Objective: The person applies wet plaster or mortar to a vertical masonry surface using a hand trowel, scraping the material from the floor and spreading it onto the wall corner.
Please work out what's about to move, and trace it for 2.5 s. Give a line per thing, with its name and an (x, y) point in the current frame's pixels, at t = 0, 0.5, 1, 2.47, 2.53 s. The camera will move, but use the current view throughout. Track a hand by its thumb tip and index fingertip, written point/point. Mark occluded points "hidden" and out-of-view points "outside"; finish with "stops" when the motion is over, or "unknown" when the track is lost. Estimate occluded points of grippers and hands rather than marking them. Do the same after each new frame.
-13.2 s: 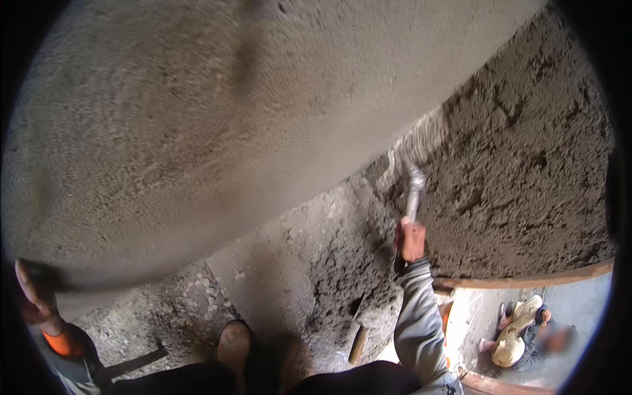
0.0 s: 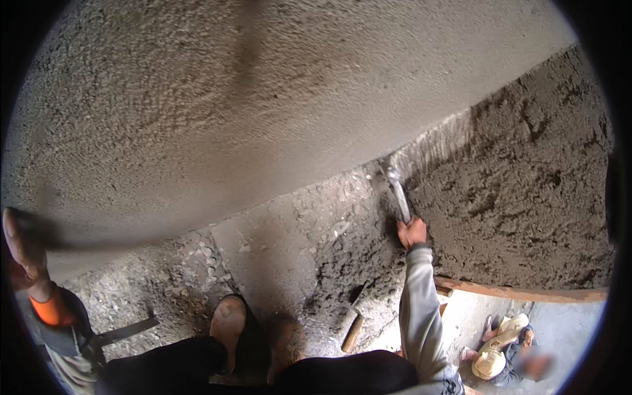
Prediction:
masonry hammer with wooden handle: (402, 200) (393, 210) (329, 260) (443, 251) (446, 219)
right hand: (404, 222)/(412, 223) (397, 232)/(407, 230) (314, 284)/(320, 281) (425, 282)/(426, 274) (433, 253)/(434, 254)

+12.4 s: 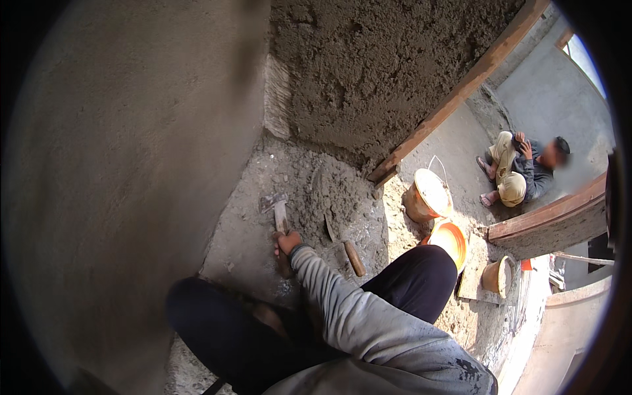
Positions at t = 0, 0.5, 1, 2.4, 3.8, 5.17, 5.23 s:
masonry hammer with wooden handle: (281, 223) (287, 223) (274, 226) (276, 227) (274, 229) (277, 220) (270, 218)
right hand: (276, 234)/(278, 242) (279, 238)/(280, 241) (268, 250)/(267, 249) (271, 243)/(272, 245) (267, 246)/(267, 247) (274, 238)/(275, 236) (270, 239)/(272, 236)

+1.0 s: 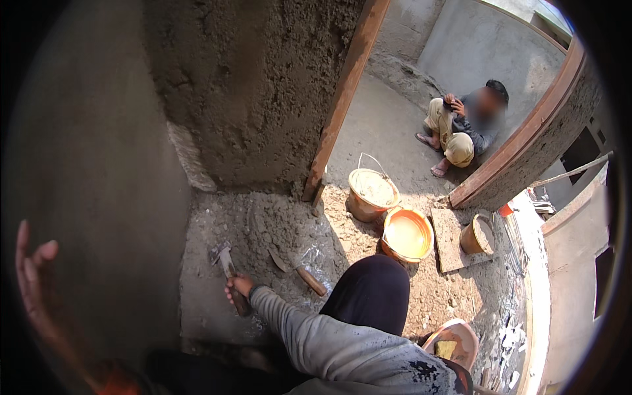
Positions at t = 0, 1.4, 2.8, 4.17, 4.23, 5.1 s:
masonry hammer with wooden handle: (230, 273) (233, 272) (232, 274) (233, 265) (225, 266) (228, 245)
right hand: (232, 296)/(232, 295) (233, 289)/(236, 290) (230, 292)/(233, 293) (235, 283)/(238, 280) (231, 285)/(234, 281) (227, 269)/(233, 258)

